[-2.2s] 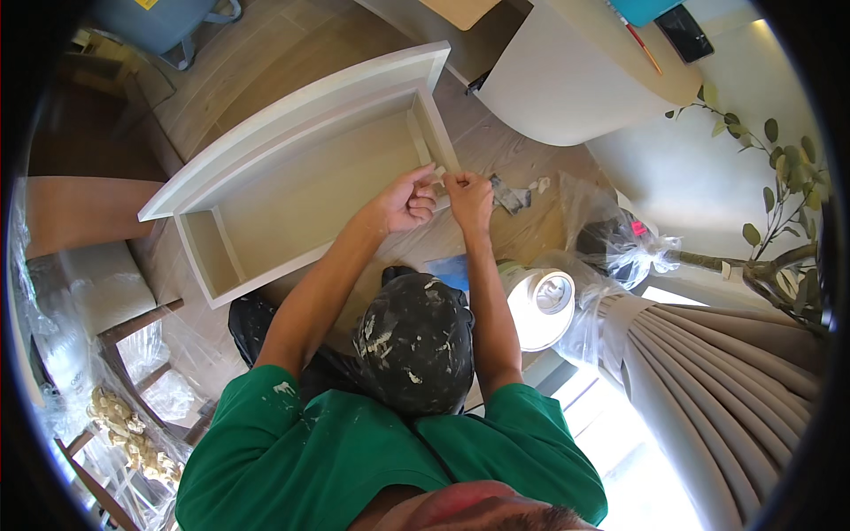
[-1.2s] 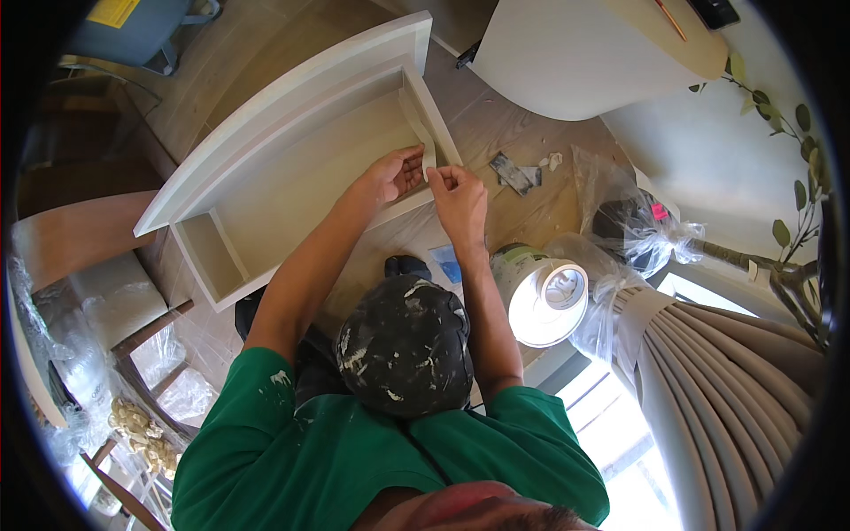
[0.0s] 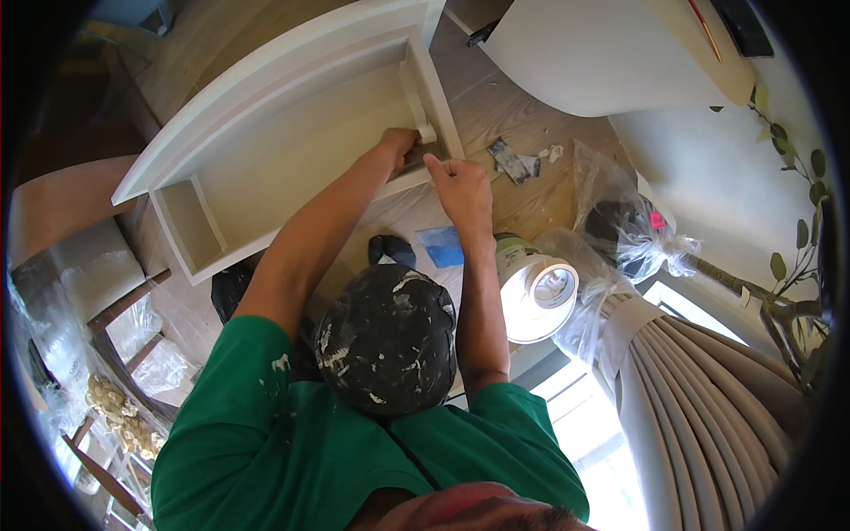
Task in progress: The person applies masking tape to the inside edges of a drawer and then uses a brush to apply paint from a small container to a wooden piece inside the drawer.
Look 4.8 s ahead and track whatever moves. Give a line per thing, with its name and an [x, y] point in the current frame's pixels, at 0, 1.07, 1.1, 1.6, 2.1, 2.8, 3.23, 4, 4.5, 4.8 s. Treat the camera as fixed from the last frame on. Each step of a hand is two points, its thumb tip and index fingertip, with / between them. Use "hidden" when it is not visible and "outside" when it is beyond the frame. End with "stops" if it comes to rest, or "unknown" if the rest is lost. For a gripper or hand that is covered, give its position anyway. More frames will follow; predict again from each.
strip of masking tape: [420, 117] [415, 86] [416, 86] [418, 103] [416, 109] [420, 110] [419, 109] [419, 107] [420, 107] [423, 116]
right hand: [428, 160]/[440, 178] [404, 125]/[403, 118] [405, 127]/[405, 121] [415, 144]/[417, 141] [414, 168]/[415, 163] [419, 158]/[423, 159] [419, 158]/[422, 159] [418, 160]/[422, 158] [418, 158]/[424, 156] [418, 167]/[423, 160]

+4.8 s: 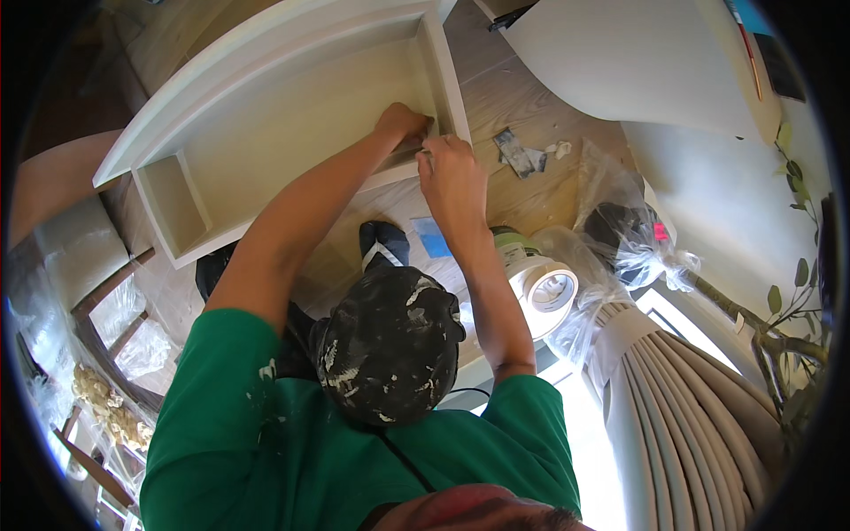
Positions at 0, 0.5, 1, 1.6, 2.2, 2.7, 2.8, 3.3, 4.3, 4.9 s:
strip of masking tape: [430, 100] [429, 114] [429, 116] [428, 117] [430, 116] [429, 115] [429, 116] [430, 116] [428, 115] [425, 89]
left hand: [434, 120]/[421, 128] [435, 134]/[429, 136] [425, 123]/[416, 129] [425, 129]/[419, 134] [424, 126]/[417, 132] [423, 123]/[416, 129] [425, 125]/[415, 128] [426, 124]/[417, 125] [434, 142]/[438, 141] [424, 127]/[425, 130]
right hand: [422, 156]/[428, 148] [452, 228]/[457, 216] [447, 225]/[451, 215] [444, 225]/[450, 215] [442, 223]/[447, 214] [439, 223]/[446, 213] [439, 223]/[446, 213] [439, 222]/[445, 213] [448, 202]/[453, 193] [433, 138]/[436, 140]

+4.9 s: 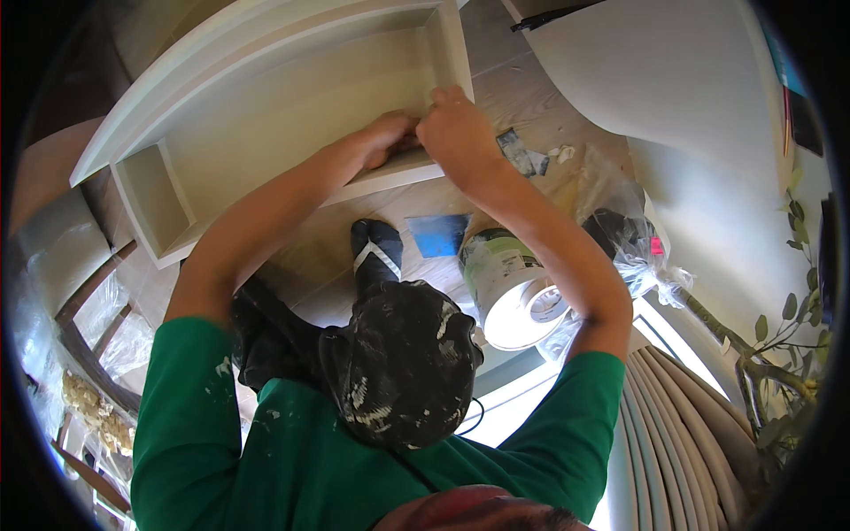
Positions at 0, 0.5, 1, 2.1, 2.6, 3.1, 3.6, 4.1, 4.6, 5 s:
strip of masking tape: [430, 82] [431, 97] [433, 93] [434, 100] [436, 111] [434, 85] [433, 100] stops
left hand: [424, 121]/[425, 125] [421, 123]/[424, 128] [425, 120]/[437, 125] [440, 132]/[425, 127] [438, 132]/[425, 128] [433, 125]/[428, 122] [438, 134]/[427, 131] [445, 137]/[432, 128] [427, 136]/[429, 125] [428, 137]/[438, 127]
right hand: [436, 138]/[439, 140] [432, 144]/[432, 145] [432, 146]/[433, 148] [436, 164]/[432, 154] [431, 207]/[426, 191] [425, 137]/[419, 124] [441, 154]/[441, 156] [459, 157]/[460, 161] stops

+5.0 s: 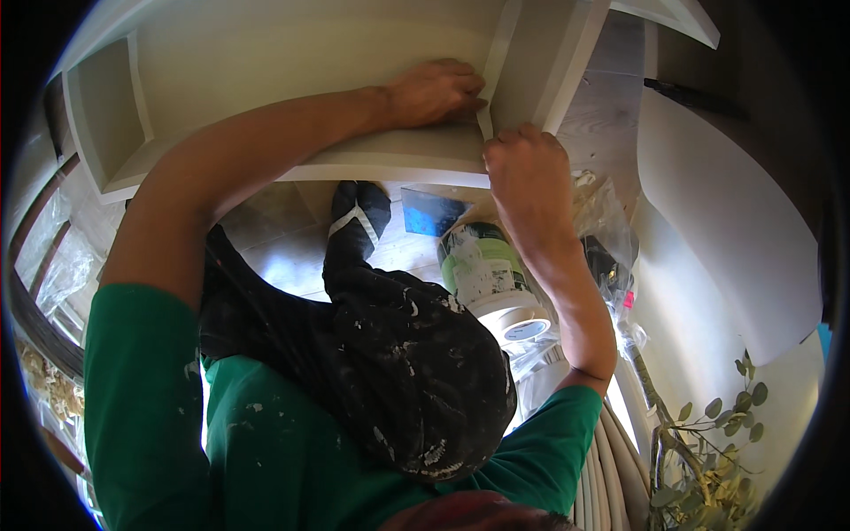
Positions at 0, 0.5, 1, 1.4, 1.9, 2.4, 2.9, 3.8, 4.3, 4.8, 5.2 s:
strip of masking tape: [490, 80] [491, 82] [491, 80] [491, 81] [493, 83] [489, 81] [485, 84] [485, 91] [482, 90] [486, 83] [493, 57]
left hand: [464, 110]/[480, 104] [472, 112]/[482, 104] [474, 113]/[482, 106] [475, 109]/[477, 103] [472, 111]/[481, 103] [472, 109]/[478, 102] [456, 114]/[466, 111] [446, 110]/[476, 112] [441, 115]/[470, 119] [445, 108]/[475, 109] [446, 105]/[474, 111]
right hand: [496, 158]/[499, 164] [497, 164]/[498, 167] [501, 165]/[500, 168] [496, 161]/[496, 166] [496, 161]/[496, 166] [496, 158]/[498, 165] [527, 267]/[529, 228] [464, 474]/[479, 413] [461, 460]/[489, 410] [460, 455]/[487, 407] [455, 446]/[479, 397]

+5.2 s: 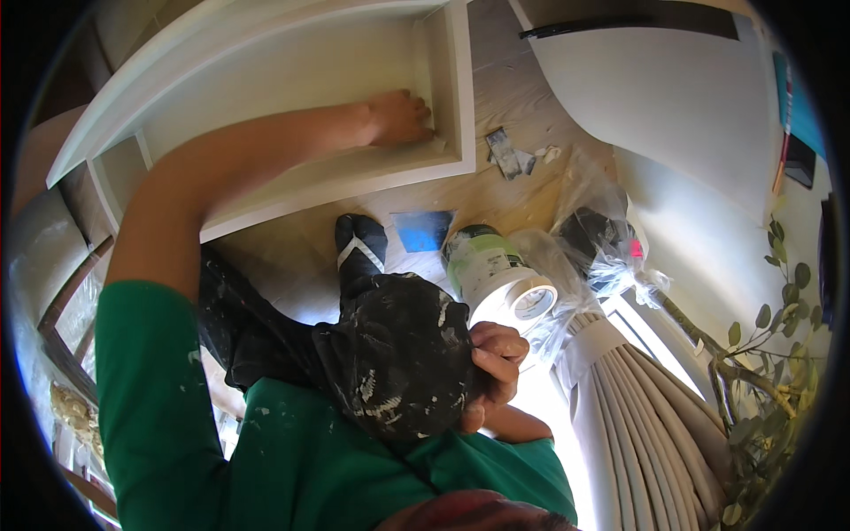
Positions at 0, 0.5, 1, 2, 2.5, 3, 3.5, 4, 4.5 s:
left hand: [402, 133]/[428, 129] [422, 147]/[446, 150] [374, 174]/[405, 148] [583, 271]/[620, 274] [485, 417]/[604, 436] outside [244, 342]/[242, 354] [172, 296]/[157, 284] [166, 287]/[151, 277]
right hand: [463, 409]/[471, 350] [436, 397]/[452, 342] [423, 308]/[420, 301] [433, 278]/[451, 266] [443, 274]/[461, 263] [427, 257]/[443, 242] [441, 265]/[456, 249] [490, 346]/[491, 343] unknown

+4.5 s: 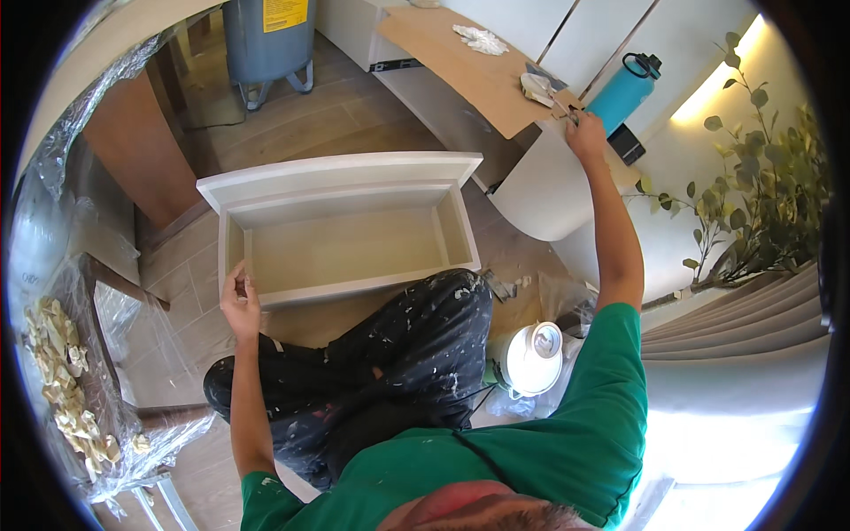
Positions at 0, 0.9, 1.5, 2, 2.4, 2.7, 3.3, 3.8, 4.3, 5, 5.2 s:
thin red and white paintbrush: [571, 117] hidden hidden hidden [360, 250] [385, 235] [326, 221] [296, 217] stops
small square paint container: [537, 89] [487, 87] [431, 89] [314, 308] [279, 306] [209, 260] [208, 265] [231, 261] [236, 261] [244, 264] [245, 260]
left hand: [247, 277]/[242, 263] [242, 267]/[235, 254] [258, 262]/[264, 251] [275, 285]/[314, 278] [240, 295]/[270, 277] [182, 260]/[211, 238] [181, 266]/[201, 240] [201, 258]/[227, 237] [204, 258]/[229, 237] [211, 256]/[234, 242] [212, 255]/[238, 240]
right hand: [568, 121]/[572, 111] [523, 85]/[536, 83] [423, 112]/[431, 54] [331, 330]/[302, 284] [355, 276]/[348, 260] [392, 267]/[371, 241] [313, 208]/[293, 211] [254, 244]/[254, 241] [256, 240]/[258, 238] [261, 249]/[265, 248] [261, 234]/[262, 234]

